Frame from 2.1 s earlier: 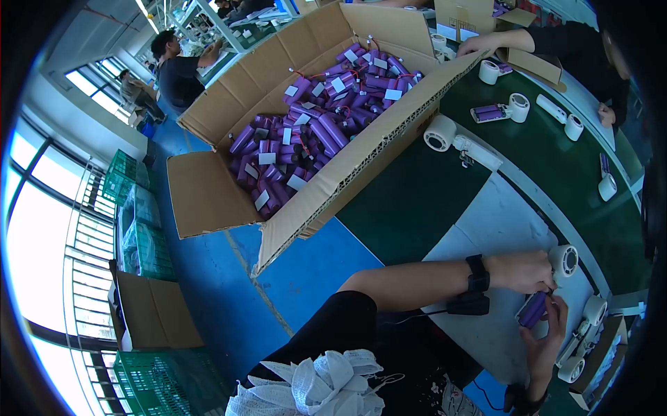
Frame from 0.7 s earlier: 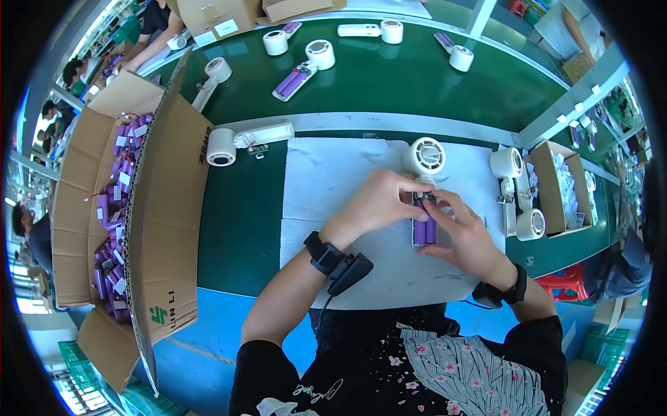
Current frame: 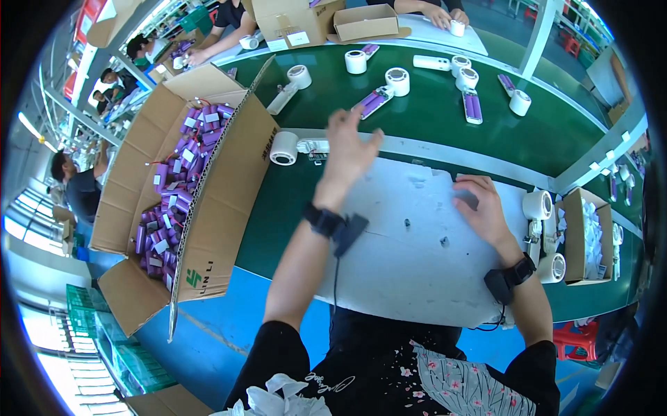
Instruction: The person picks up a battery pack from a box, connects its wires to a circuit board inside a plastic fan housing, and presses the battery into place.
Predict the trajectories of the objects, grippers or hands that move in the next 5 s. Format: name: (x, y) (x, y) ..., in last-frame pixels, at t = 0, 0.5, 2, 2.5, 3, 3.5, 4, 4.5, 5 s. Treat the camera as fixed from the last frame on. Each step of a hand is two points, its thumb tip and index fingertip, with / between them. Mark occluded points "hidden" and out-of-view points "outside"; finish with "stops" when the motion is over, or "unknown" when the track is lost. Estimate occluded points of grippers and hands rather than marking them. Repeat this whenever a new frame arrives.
white fan housing with circuit board: (289, 89) (293, 92) (465, 228) (468, 228) (464, 223) (462, 214) (458, 210) stops
left hand: (378, 136)/(362, 108) (289, 117)/(281, 110) (199, 311)/(202, 310) (231, 183)/(219, 182) (213, 127)/(211, 113) (225, 154)/(203, 114) (221, 148)/(194, 116) (227, 140)/(198, 114) (230, 136)/(202, 116)
right hand: (457, 203)/(457, 188) (445, 205)/(447, 192) (458, 207)/(473, 168) (451, 210)/(467, 169) (450, 213)/(466, 170) (452, 217)/(468, 173) (450, 213)/(465, 171) stops

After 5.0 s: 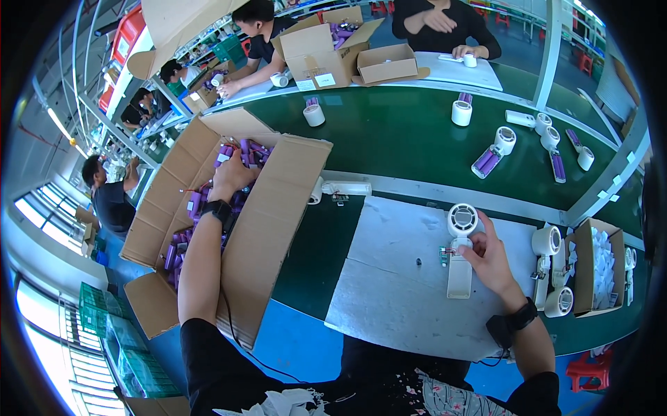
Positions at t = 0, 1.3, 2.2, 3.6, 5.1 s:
bunch of purple battery packs: hidden hidden (238, 167) (346, 224) (339, 238)
left hand: (262, 171)/(236, 150) (260, 176)/(258, 168) (246, 173)/(247, 170) (360, 225)/(358, 217) (260, 179)/(256, 148)

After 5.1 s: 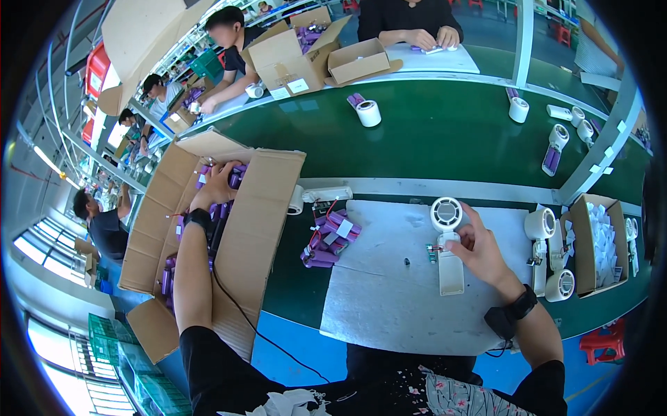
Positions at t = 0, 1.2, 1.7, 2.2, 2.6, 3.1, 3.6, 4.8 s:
left hand: (244, 195)/(237, 163) (236, 190)/(218, 167) (232, 184)/(213, 163) (237, 189)/(218, 166) (232, 187)/(220, 162) (233, 182)/(219, 161) (229, 189)/(217, 163) (212, 186)/(204, 162)

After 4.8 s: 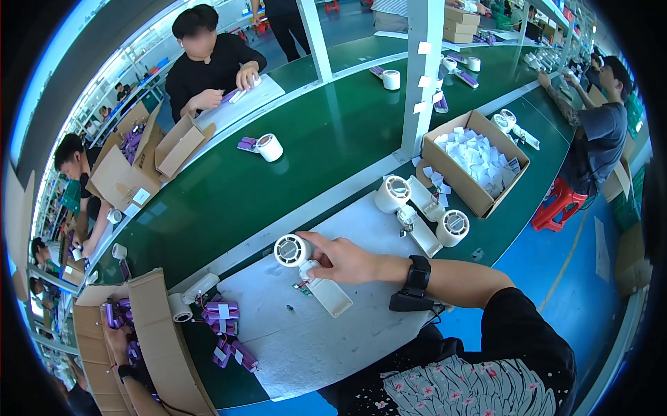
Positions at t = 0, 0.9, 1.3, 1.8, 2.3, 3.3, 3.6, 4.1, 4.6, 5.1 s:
bunch of purple battery packs: (117, 315) (105, 317) (84, 318) (49, 284) (226, 306) (248, 322) (244, 324) stops
purple battery pack with wires: hidden hidden hidden hidden hidden hidden hidden (328, 392) (323, 256) (359, 243)
left hand: (126, 324)/(108, 306) (109, 323)/(95, 312) (84, 320)/(68, 313) (51, 286)/(32, 277) (235, 326)/(218, 294) (261, 355)/(239, 326) (242, 345)/(221, 327) (330, 402)/(307, 384) (329, 269)/(308, 246) (334, 274)/(311, 262)

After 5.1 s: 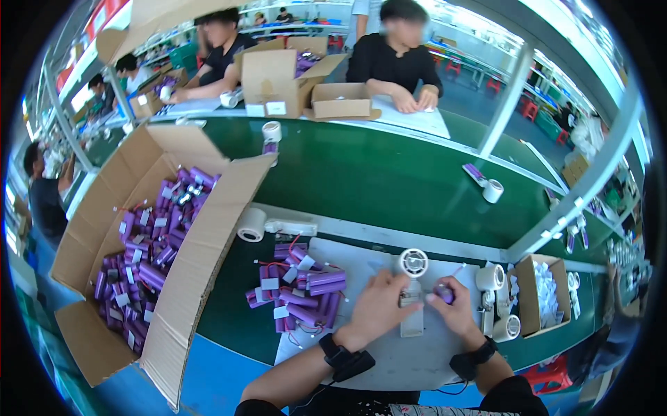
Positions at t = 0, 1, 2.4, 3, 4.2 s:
purple battery pack with wires: (445, 293) (434, 306) (443, 313) hidden hidden
left hand: (414, 303)/(406, 281) (414, 304)/(418, 291) (404, 313)/(407, 304) (407, 304)/(407, 304) (403, 309)/(409, 294)
right hand: (424, 301)/(433, 290) (421, 305)/(427, 298) (424, 309)/(426, 312) (415, 310)/(413, 303) (414, 312)/(414, 305)

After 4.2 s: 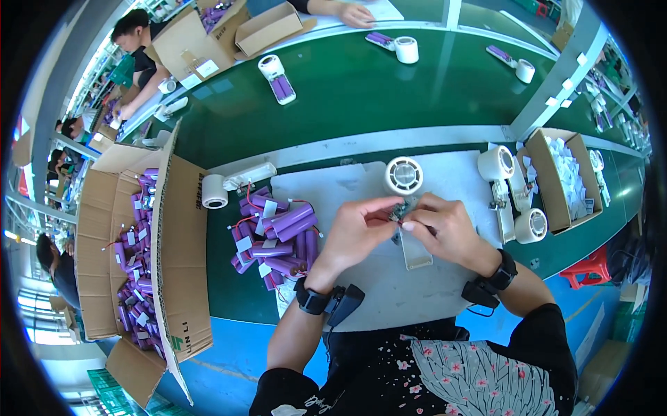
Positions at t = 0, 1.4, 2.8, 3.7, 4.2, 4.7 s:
purple battery pack with wires: hidden (432, 211) (436, 212) (440, 214) (443, 219) (446, 217)
left hand: (396, 224)/(400, 204) (404, 218)/(409, 205) (402, 220)/(403, 203) (398, 217)/(406, 204) (410, 220)/(422, 205) (411, 220)/(419, 204)
right hand: (411, 224)/(409, 216) (418, 213)/(414, 194) (419, 211)/(414, 193) (422, 212)/(419, 201) (433, 235)/(440, 211) (465, 222)/(466, 216)

